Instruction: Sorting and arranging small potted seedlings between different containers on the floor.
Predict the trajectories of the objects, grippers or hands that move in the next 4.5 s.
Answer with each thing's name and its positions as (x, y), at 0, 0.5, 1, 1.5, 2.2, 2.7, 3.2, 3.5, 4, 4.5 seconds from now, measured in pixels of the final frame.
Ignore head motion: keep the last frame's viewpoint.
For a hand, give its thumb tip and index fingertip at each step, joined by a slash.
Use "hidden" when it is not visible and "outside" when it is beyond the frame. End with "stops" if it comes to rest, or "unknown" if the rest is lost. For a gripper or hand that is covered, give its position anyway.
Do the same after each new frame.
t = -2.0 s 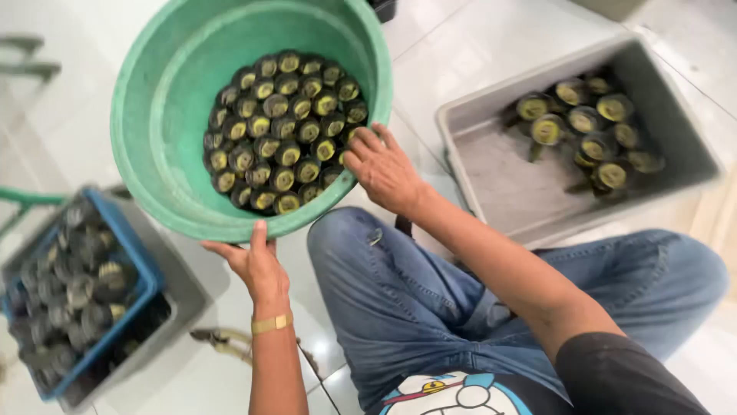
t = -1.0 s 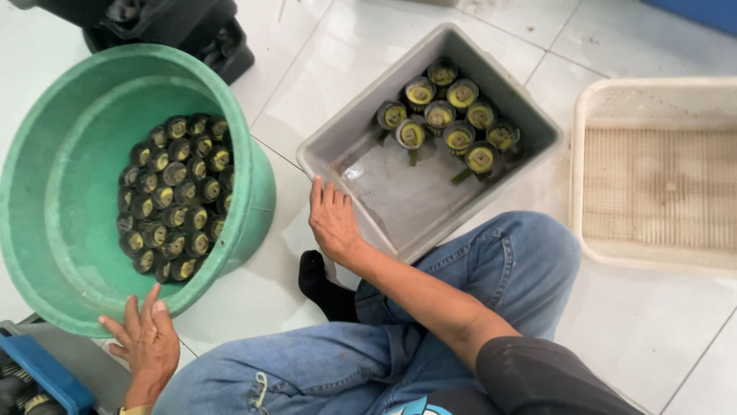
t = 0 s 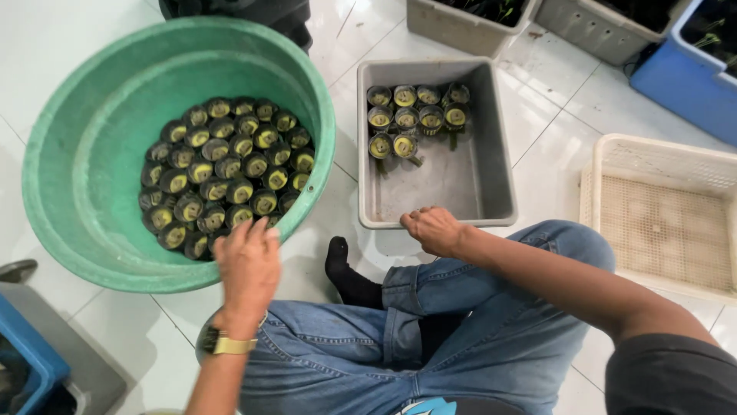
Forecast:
gray plastic tray: (435, 143) (420, 154) (417, 155) (417, 154) (413, 157) (413, 153) (416, 149) (415, 149) (412, 148) (424, 153)
small black net pot with yellow sponge: (404, 145) (404, 145) (381, 155) (367, 156) (423, 155) (414, 174) (396, 157) (387, 157) (388, 158) (399, 168)
left hand: (270, 232)/(264, 218) (380, 228)/(373, 208) (373, 216)/(363, 191) (370, 218)/(363, 194) (372, 220)/(364, 196) (382, 220)/(380, 200) (379, 223)/(377, 206) (380, 224)/(376, 207) (374, 216)/(370, 200) (380, 182)/(373, 177)
right hand: (427, 232)/(411, 219) (419, 219)/(417, 208) (412, 152)/(410, 151) (388, 156)/(382, 152) (444, 143)/(440, 142) (424, 164)/(415, 163) (409, 149)/(404, 145) (399, 146)/(396, 144) (384, 173)/(398, 142) (401, 179)/(405, 149)

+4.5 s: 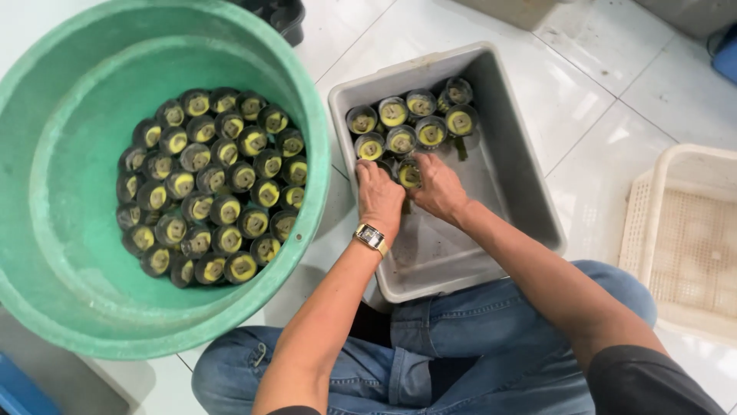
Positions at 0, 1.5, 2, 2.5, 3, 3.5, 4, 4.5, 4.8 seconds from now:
green plastic basin: (161, 179) (161, 179) (146, 170) (159, 170) (167, 168) (161, 176) (178, 176) stops
small black net pot with yellow sponge: (410, 174) (392, 165) stops
small black net pot with yellow sponge: hidden hidden (240, 202) (219, 188) (202, 185) (410, 185) (446, 161) (439, 143) (438, 150)
small black net pot with yellow sponge: hidden hidden hidden (248, 198) (234, 201) (407, 132) (468, 137) stops
left hand: (388, 190)/(380, 181) (119, 315)/(110, 318) (62, 321)/(19, 315) (79, 316)/(41, 305) (79, 315)/(42, 305) (89, 316)/(66, 304) (108, 307)/(87, 297) (114, 303)/(92, 293) (118, 303)/(94, 294)
right hand: (412, 187)/(418, 151) (338, 177)/(333, 147) (248, 199)/(235, 169) (240, 188)/(231, 186) (234, 189)/(225, 189) (419, 158)/(421, 152) (464, 147)/(466, 145) (458, 135)/(466, 134) (453, 137)/(462, 140)

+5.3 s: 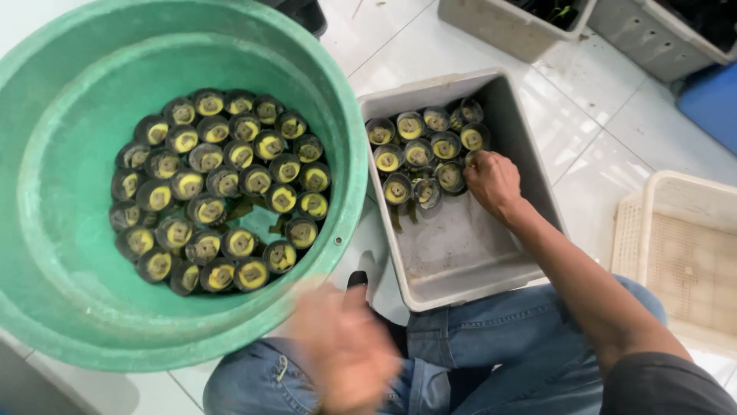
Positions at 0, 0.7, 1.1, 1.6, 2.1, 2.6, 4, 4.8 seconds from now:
left hand: (346, 303)/(326, 281) (427, 199)/(429, 173) (420, 197)/(428, 178) (438, 192)/(450, 168) (434, 184)/(439, 168) (435, 184)/(440, 172) unknown
right hand: (469, 166)/(474, 163) (487, 176)/(482, 175) (488, 175)/(486, 177) (487, 179)/(486, 178) (485, 176)/(486, 176) (483, 180)/(484, 173) (495, 116)/(502, 122) (467, 123)/(467, 118)

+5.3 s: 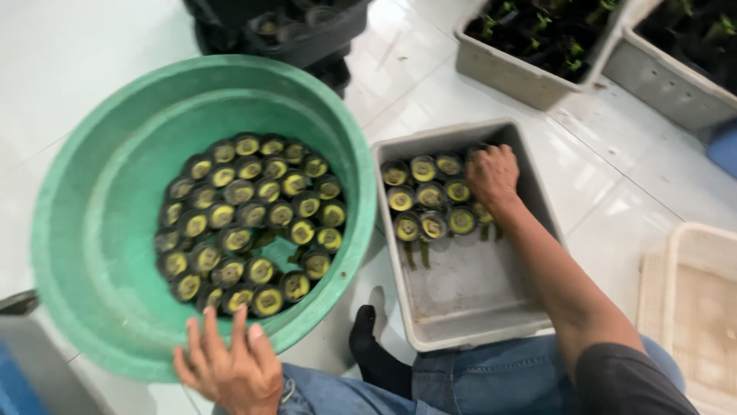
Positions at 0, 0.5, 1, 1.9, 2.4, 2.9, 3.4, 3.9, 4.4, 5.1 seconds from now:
green plastic basin: (205, 217) (236, 219) (265, 199) (240, 196) (231, 185) (231, 185) (258, 189) (263, 204) (244, 202) (244, 202)
gray plastic tray: (466, 234) (466, 234) (466, 234) (466, 234) (455, 222) (480, 215) (477, 240) stops
left hand: (253, 327)/(240, 312) (265, 342)/(229, 321) (275, 341)/(246, 321) (284, 313)/(268, 303) unknown
right hand: (470, 164)/(478, 162) (357, 155)/(338, 98) (217, 192)/(167, 155) (414, 262)/(424, 228) (561, 250)/(574, 246) (571, 249)/(579, 245) (434, 296)/(434, 284) (314, 317)/(326, 304) (320, 318)/(321, 293) (320, 315)/(325, 292)

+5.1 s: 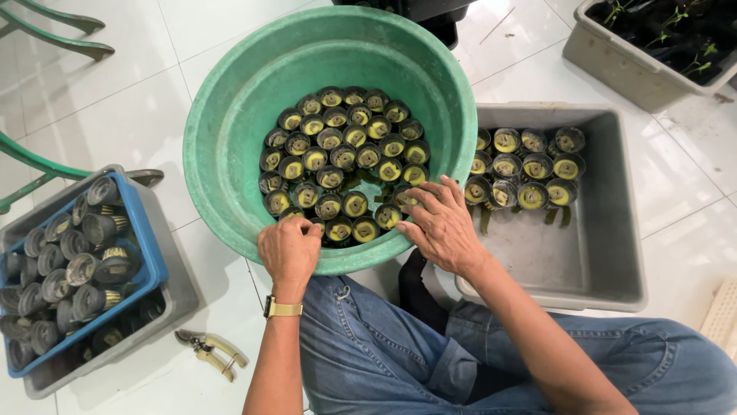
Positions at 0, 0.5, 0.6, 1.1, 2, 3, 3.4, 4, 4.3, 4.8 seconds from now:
green plastic basin: (330, 141) (330, 142) (330, 142) (334, 144) (331, 149) (330, 151) (359, 150) (359, 151) (324, 140) (335, 150)
small black net pot with yellow sponge: hidden hidden hidden hidden (343, 180) (343, 180) (350, 187) (345, 183) (464, 123) (592, 213)
small black net pot with yellow sponge: hidden hidden hidden hidden hidden hidden (373, 201) (369, 200) (490, 164) (599, 248)
left hand: (319, 226)/(310, 230) (316, 226)/(306, 221) (315, 225)/(306, 220) (306, 227)/(307, 225) (333, 224)/(326, 222) (329, 225)/(321, 223) (281, 239)/(269, 215) (299, 237)/(291, 216) (294, 232)/(293, 216) (373, 234)/(379, 215)
right hand: (400, 226)/(406, 211) (398, 227)/(405, 213) (399, 227)/(405, 213) (399, 224)/(409, 217) (362, 214)/(361, 209) (359, 206)/(359, 183) (365, 209)/(362, 200) (364, 204)/(358, 180) (484, 189)/(478, 141) (610, 255)/(604, 227)

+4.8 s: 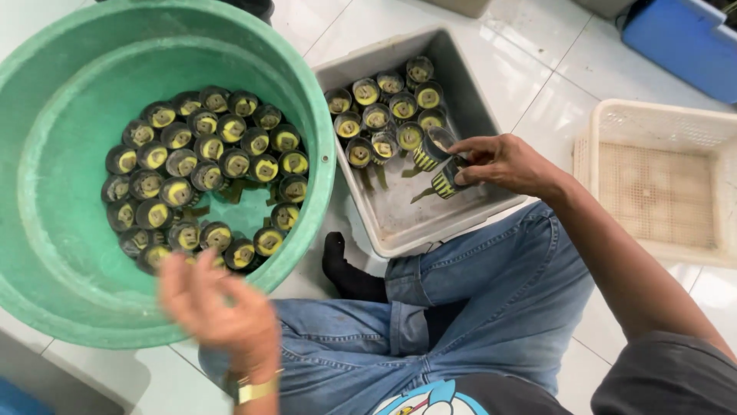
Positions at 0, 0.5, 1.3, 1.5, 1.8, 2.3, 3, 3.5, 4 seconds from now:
small black net pot with yellow sponge: (434, 148) (425, 186) (401, 194) (402, 193) (414, 192) (434, 167) (430, 160) (430, 156) (431, 154)
small black net pot with yellow sponge: (453, 176) (447, 207) (459, 145) (456, 157) (451, 152) (454, 146) (453, 143) hidden hidden
left hand: (219, 270)/(214, 249) (425, 186)/(411, 176) (393, 199)/(392, 186) (395, 198)/(395, 186) (407, 196)/(412, 186) (430, 170)/(435, 166) (431, 172)/(432, 163) (436, 175)/(435, 163) (436, 183)/(418, 165)
right hand: (461, 180)/(451, 155) (445, 220)/(435, 189) (460, 154)/(460, 134) (454, 166)/(454, 146) (459, 157)/(455, 143) (460, 162)/(457, 142) (457, 158)/(456, 138) (440, 156)/(438, 151) (445, 151)/(436, 142)

